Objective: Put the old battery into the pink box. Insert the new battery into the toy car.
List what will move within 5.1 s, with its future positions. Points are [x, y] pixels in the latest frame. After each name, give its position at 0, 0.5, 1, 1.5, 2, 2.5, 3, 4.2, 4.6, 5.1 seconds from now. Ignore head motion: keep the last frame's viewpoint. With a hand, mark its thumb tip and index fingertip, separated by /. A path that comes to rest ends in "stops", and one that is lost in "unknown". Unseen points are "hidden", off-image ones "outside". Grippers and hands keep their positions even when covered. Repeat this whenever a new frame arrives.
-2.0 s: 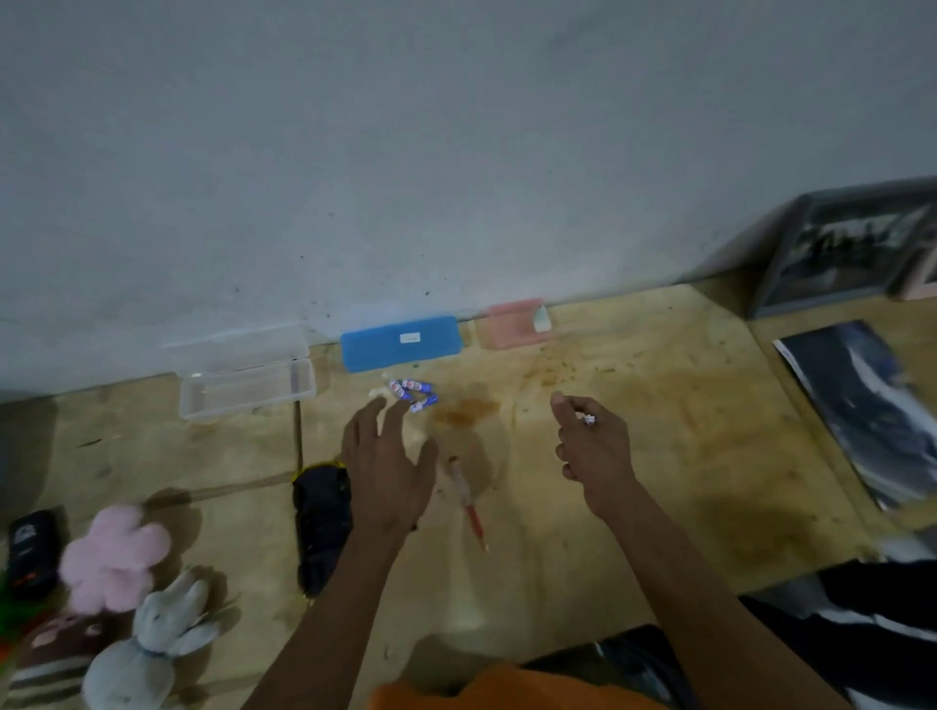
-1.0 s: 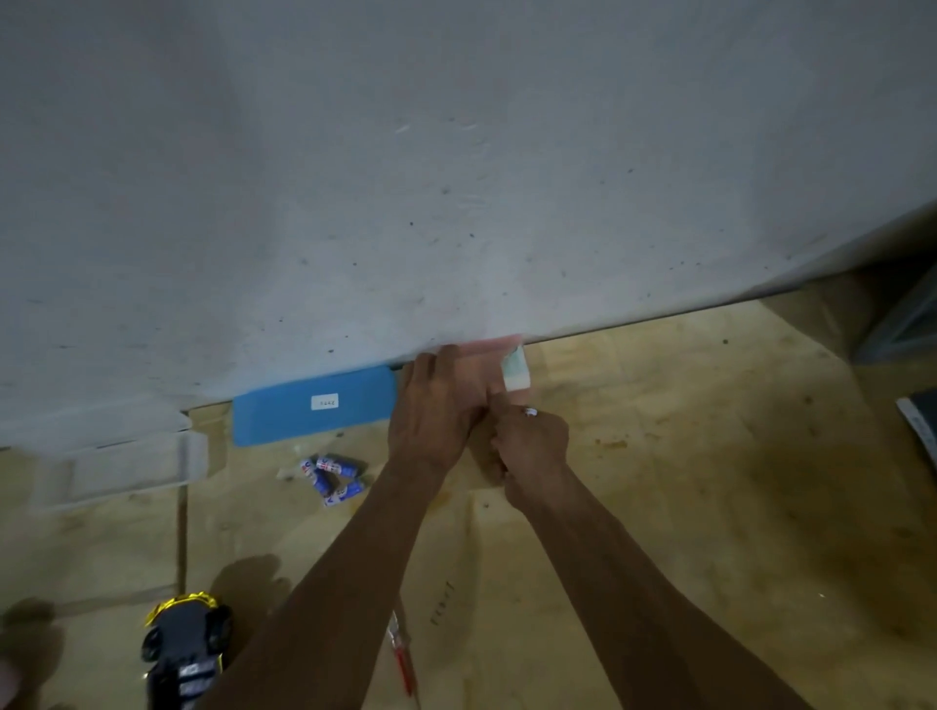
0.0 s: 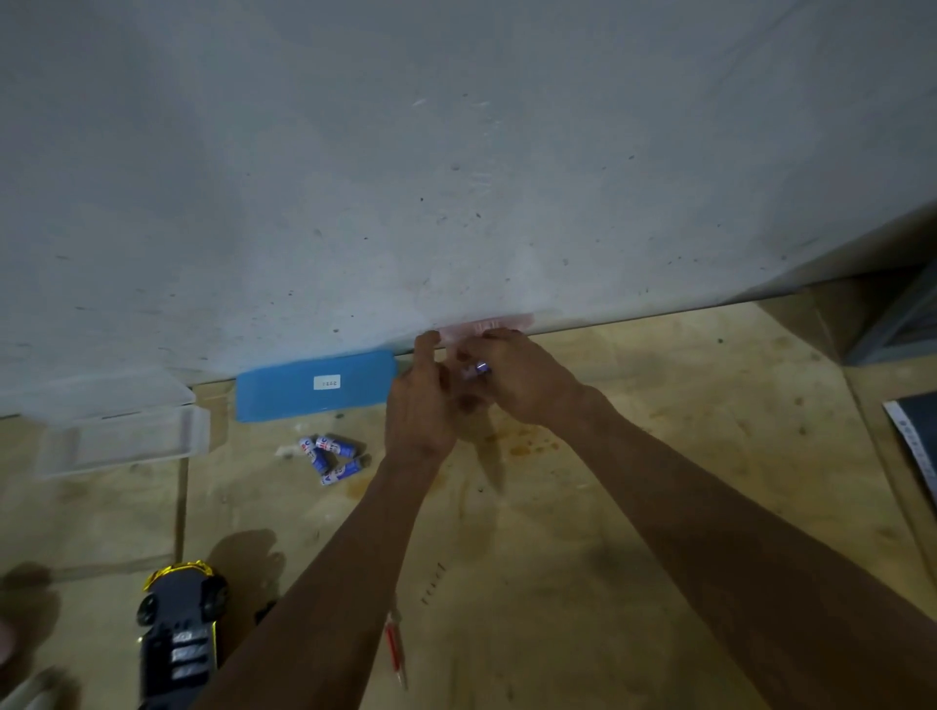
blue AA battery: [313, 455] [313, 455] [313, 455] [313, 455] [313, 455] [313, 455] hidden hidden [192, 631] outside
blue AA battery: [335, 447] [335, 447] [335, 447] [335, 447] [335, 447] [335, 447] hidden hidden [217, 683] outside
blue AA battery: [341, 473] [341, 473] [341, 473] [341, 473] [341, 473] [341, 473] hidden hidden [215, 709] outside
black and yellow toy car: [180, 641] [180, 641] [180, 641] [180, 641] [180, 641] [197, 636] [218, 625] [228, 601] [114, 645] outside
left hand: [472, 388]/[438, 336] [456, 394]/[439, 335] [471, 393]/[463, 363] [471, 375]/[455, 366] [376, 455]/[373, 412] [173, 687]/[135, 627] outside/[124, 612] [239, 707]/[142, 578] outside outside
right hand: [456, 380]/[453, 366] [524, 381]/[517, 371] [514, 394]/[507, 374] [518, 402]/[506, 365] [448, 443]/[445, 411] [319, 609]/[312, 579] [286, 489]/[294, 447] [286, 448]/[313, 446] [194, 588]/[165, 601] outside

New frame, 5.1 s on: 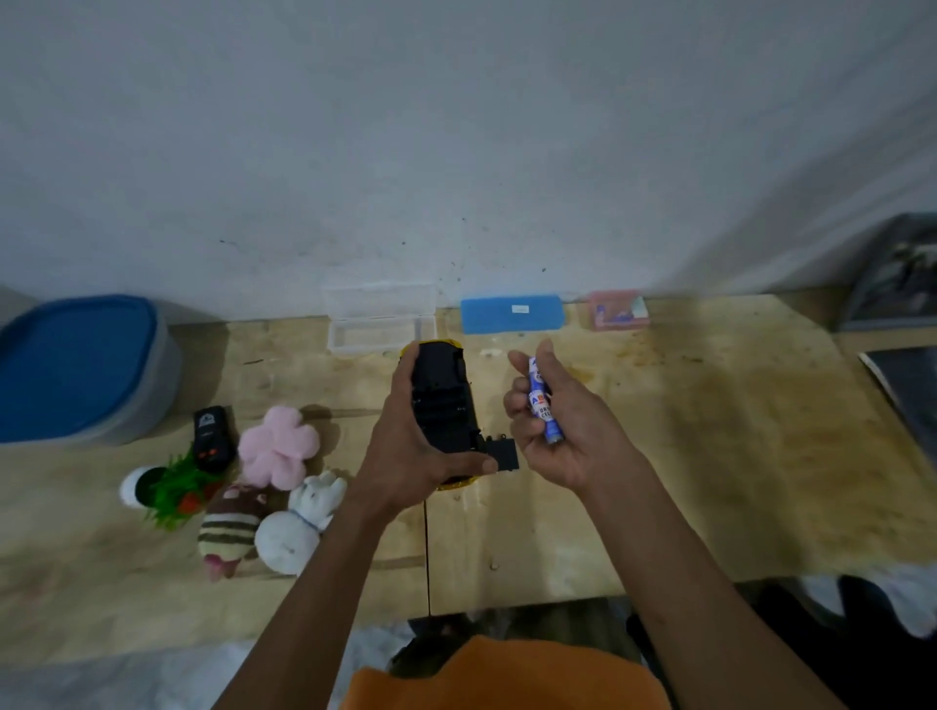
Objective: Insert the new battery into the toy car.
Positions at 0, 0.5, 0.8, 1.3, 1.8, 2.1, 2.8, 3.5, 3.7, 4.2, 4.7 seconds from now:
blue AA battery: [534, 375] [581, 342] [595, 319] [555, 327] [516, 352] [499, 358] [501, 355] [503, 365] [498, 365] [494, 361] [490, 356]
blue AA battery: [542, 407] [583, 375] [602, 349] [581, 361] [548, 384] [549, 377] [551, 361] [558, 341] [532, 332] [496, 357] [495, 361]
blue AA battery: [550, 427] [595, 392] [615, 364] [598, 377] hidden hidden hidden [566, 376] hidden hidden hidden
black and yellow toy car: [444, 408] [499, 376] [526, 363] [520, 368] [508, 372] [505, 377] [503, 373] [502, 383] [504, 384] [503, 378] [501, 377]
left hand: [496, 473]/[423, 345] [554, 439]/[482, 310] [585, 423]/[514, 300] [578, 425]/[513, 302] [569, 427]/[491, 303] [556, 431]/[487, 313] [558, 428]/[483, 314] [562, 435]/[491, 322] [560, 437]/[493, 323] [554, 435]/[487, 316] [547, 438]/[492, 317]
right hand: [539, 342]/[505, 359] [581, 306]/[550, 333] [597, 285]/[563, 308] [570, 298]/[552, 331] [520, 334]/[536, 345] [506, 345]/[525, 351] [534, 300]/[530, 335] [543, 348]/[535, 334] [521, 329]/[518, 326] [486, 367]/[477, 346] [494, 371]/[486, 372]

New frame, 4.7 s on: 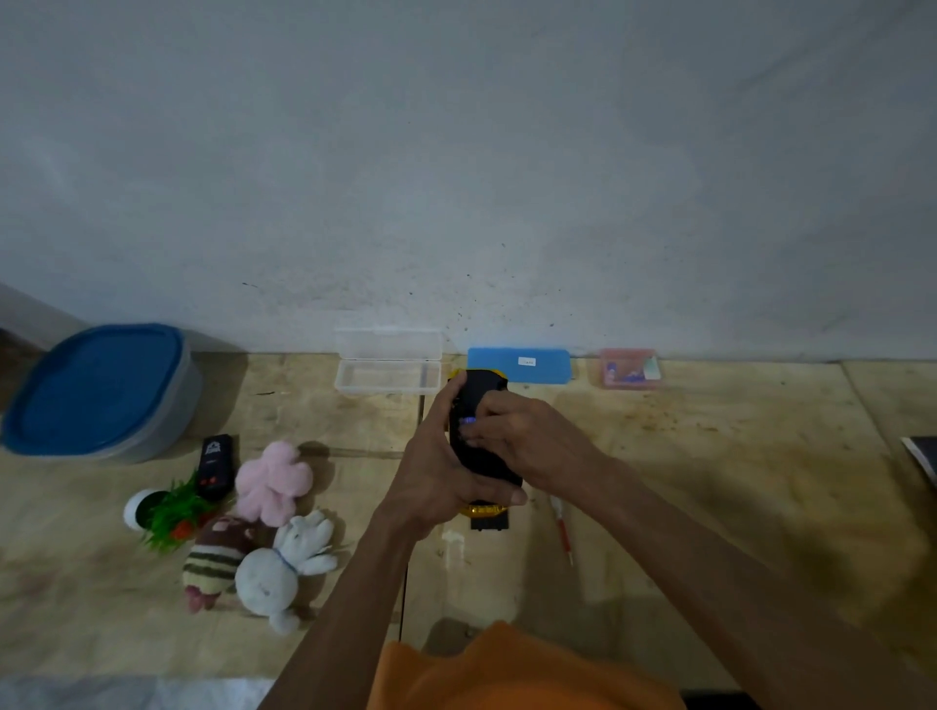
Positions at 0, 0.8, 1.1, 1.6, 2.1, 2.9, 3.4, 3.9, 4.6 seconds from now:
blue AA battery: hidden [511, 428] [517, 429] [494, 437] [471, 444] [465, 447] [499, 424] [469, 440] [477, 438]
left hand: [516, 513]/[477, 380] [521, 498]/[466, 380] [522, 496]/[461, 380] [515, 494]/[462, 376] [505, 498]/[465, 382] [504, 511]/[468, 384] [501, 505]/[464, 383] [501, 498]/[464, 377] [511, 502]/[472, 367]
right hand: [472, 437]/[465, 436] [513, 400]/[522, 396] [511, 405]/[518, 397] [494, 423]/[505, 415] [469, 445]/[471, 429] [465, 450]/[463, 436] [485, 423]/[486, 417] [485, 439]/[490, 429] [477, 421]/[509, 399]

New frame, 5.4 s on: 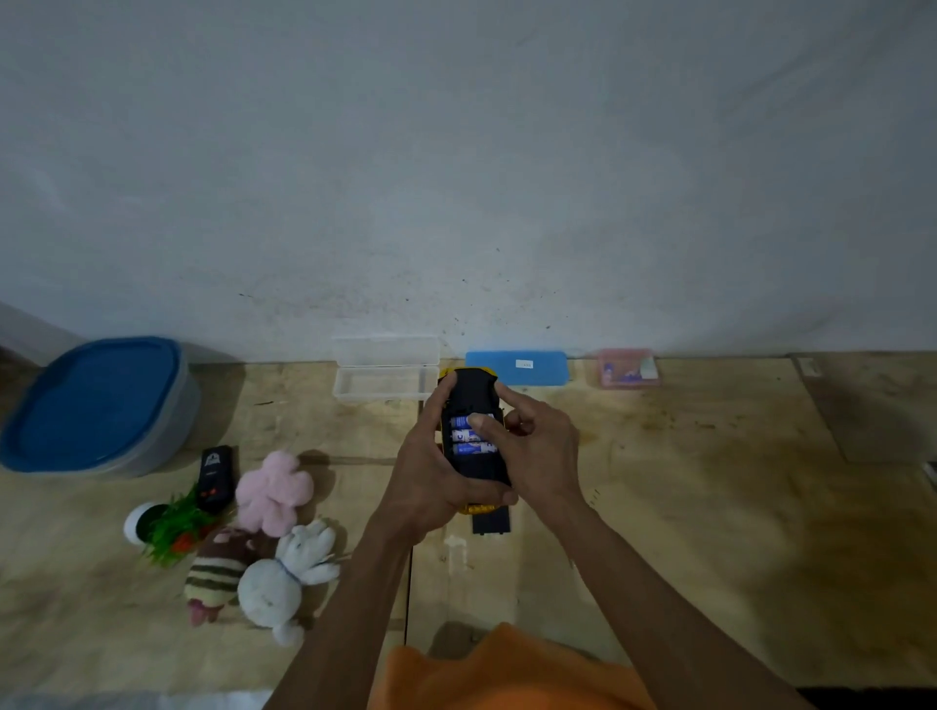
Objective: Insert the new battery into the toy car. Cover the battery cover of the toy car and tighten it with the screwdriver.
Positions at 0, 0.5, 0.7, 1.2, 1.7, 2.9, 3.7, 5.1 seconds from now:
blue AA battery: [466, 422] [454, 441] [450, 457] [418, 499] [421, 497] hidden hidden hidden
blue AA battery: [467, 435] [457, 453] [451, 470] [420, 511] [422, 509] hidden hidden hidden
blue AA battery: [474, 448] [462, 466] [451, 484] [421, 523] [424, 521] [430, 486] hidden hidden
black and yellow toy car: [474, 438] [462, 456] [452, 473] [421, 511] [424, 510] [433, 469] [420, 492] [404, 496]
black battery cover: [490, 523] [490, 523] [490, 520] [489, 514] [493, 517] [434, 462] [420, 483] [405, 488]
left hand: [511, 505]/[464, 380] [492, 522]/[460, 400] [479, 540]/[449, 419] [453, 574]/[414, 463] [456, 565]/[413, 464] [462, 545]/[427, 416] [448, 581]/[417, 423] [434, 580]/[403, 425]
right hand: [476, 410]/[501, 378] [471, 427]/[483, 390] [507, 429]/[517, 402] [482, 520]/[497, 502] [484, 528]/[504, 505] [451, 435]/[450, 431] [434, 454]/[434, 448] [410, 464]/[416, 458]

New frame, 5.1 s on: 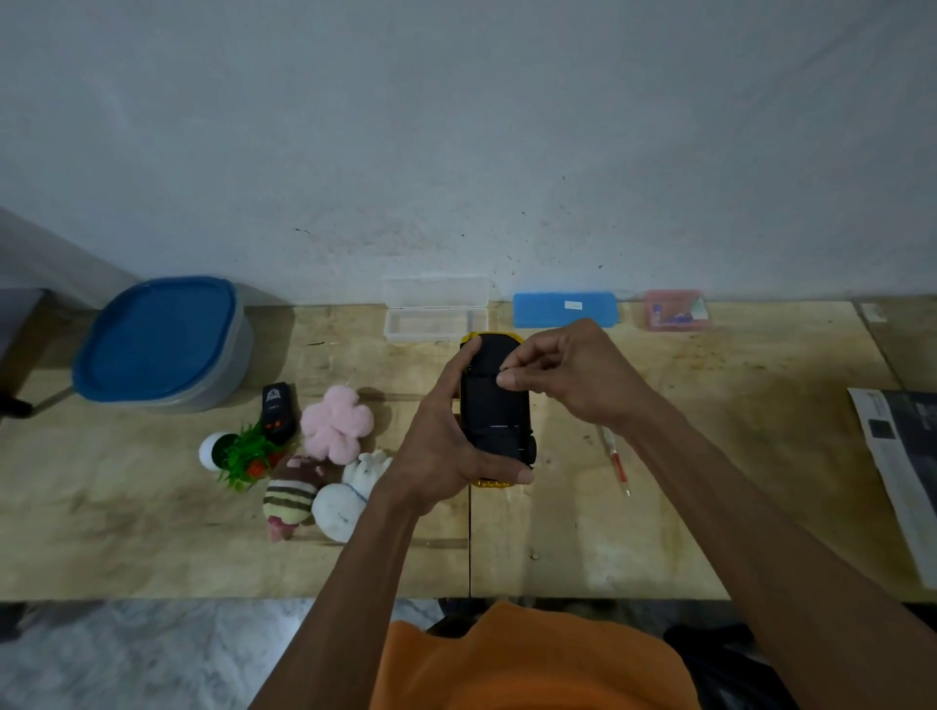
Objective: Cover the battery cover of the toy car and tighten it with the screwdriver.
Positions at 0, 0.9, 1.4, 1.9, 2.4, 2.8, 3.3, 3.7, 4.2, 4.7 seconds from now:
black and yellow toy car: [495, 408] [494, 405] [497, 406] [488, 401] [486, 402] [489, 398] [534, 407] [533, 399] [526, 412] [516, 410]
black battery cover: [495, 401] [493, 397] [496, 399] [487, 396] [486, 396] [489, 394] [534, 403] [534, 394] [526, 406] [517, 403]
red and clear screwdriver: [615, 458] [615, 458] [615, 458] [615, 458] hidden hidden hidden [611, 417] [597, 415] [587, 322]
left hand: [530, 483]/[489, 343] [522, 478]/[488, 345] [527, 479]/[491, 346] [518, 474]/[484, 344] [513, 433]/[475, 341] [488, 392]/[473, 335] [534, 395]/[526, 352] [532, 388]/[522, 350] [529, 402]/[516, 364] [525, 404]/[509, 356]
right hand: [500, 379]/[504, 374] [495, 374]/[504, 371] [496, 373]/[504, 371] [491, 381]/[500, 370] [491, 385]/[496, 365] [497, 386]/[525, 358] [543, 387]/[553, 358] [586, 415]/[599, 395] [599, 414]/[593, 414] [586, 319]/[607, 280]

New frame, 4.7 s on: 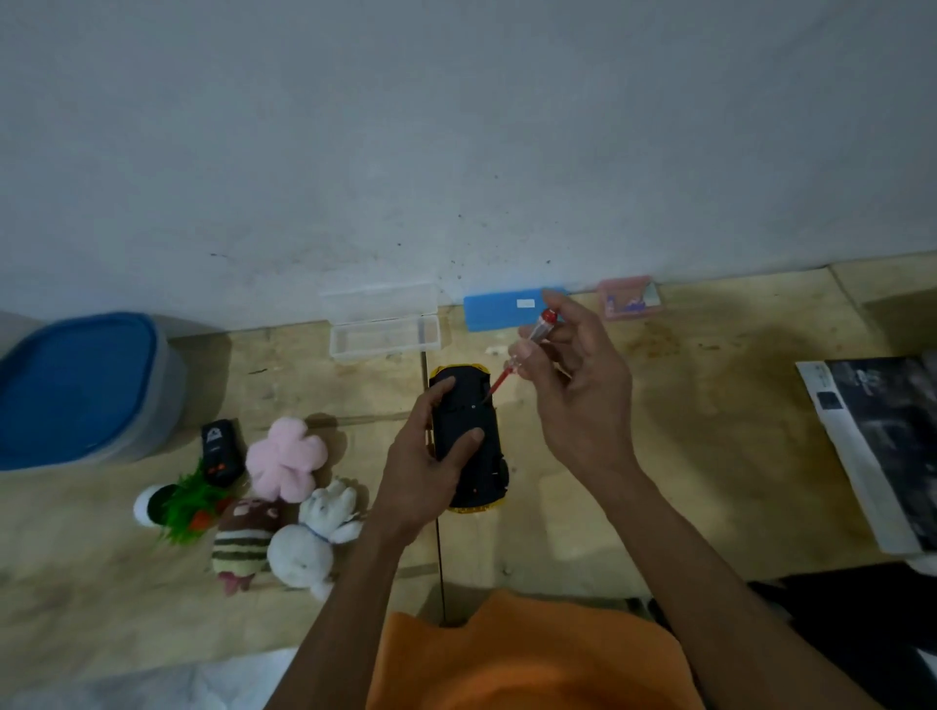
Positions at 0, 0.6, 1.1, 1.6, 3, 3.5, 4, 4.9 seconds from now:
black and yellow toy car: [467, 436] [452, 436] [456, 436] [455, 439] [450, 437] stops
black battery cover: [467, 429] [450, 429] [454, 428] [454, 431] [450, 429] stops
red and clear screwdriver: [524, 348] [499, 365] [503, 366] [504, 369] [467, 367] [462, 368] [455, 363] [462, 357]
left hand: [476, 429]/[455, 378] [460, 432]/[436, 371] [465, 430]/[439, 370] [465, 433]/[439, 372] [463, 430]/[439, 371] stops
right hand: [526, 340]/[544, 296] [512, 347]/[532, 297] [513, 348]/[538, 296] [512, 352]/[535, 300] [478, 344]/[475, 296] [469, 334]/[475, 288] stops

